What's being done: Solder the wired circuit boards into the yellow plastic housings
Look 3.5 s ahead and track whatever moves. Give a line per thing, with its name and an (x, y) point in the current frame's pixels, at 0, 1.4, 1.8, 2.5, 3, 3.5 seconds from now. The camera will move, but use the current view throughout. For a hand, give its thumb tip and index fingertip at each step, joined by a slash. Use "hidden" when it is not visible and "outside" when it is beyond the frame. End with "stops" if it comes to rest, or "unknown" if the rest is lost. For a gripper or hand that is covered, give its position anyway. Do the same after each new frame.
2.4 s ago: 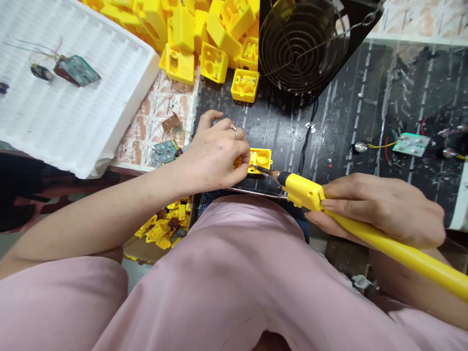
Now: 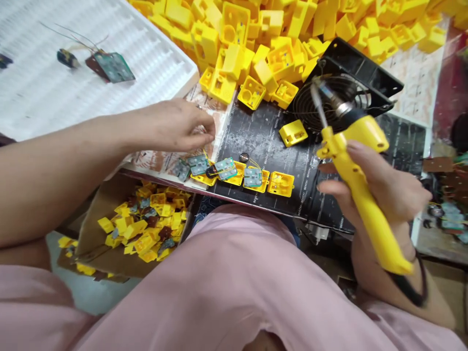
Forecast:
yellow soldering gun: (355, 171) (279, 123) (254, 108) (290, 137) (338, 189) (306, 194)
yellow plastic housing: (293, 134) (262, 136) (237, 132) (238, 154) stops
left hand: (215, 133)/(204, 139) (200, 162)/(207, 163) (198, 161)/(205, 163) (212, 153)/(218, 156) (221, 153)/(221, 157) (220, 153)/(219, 158)
right hand: (315, 172)/(342, 138) (258, 145)/(257, 129) (227, 136)/(235, 113) (255, 158)/(252, 146) (335, 199)/(337, 160) (286, 194)/(292, 174)

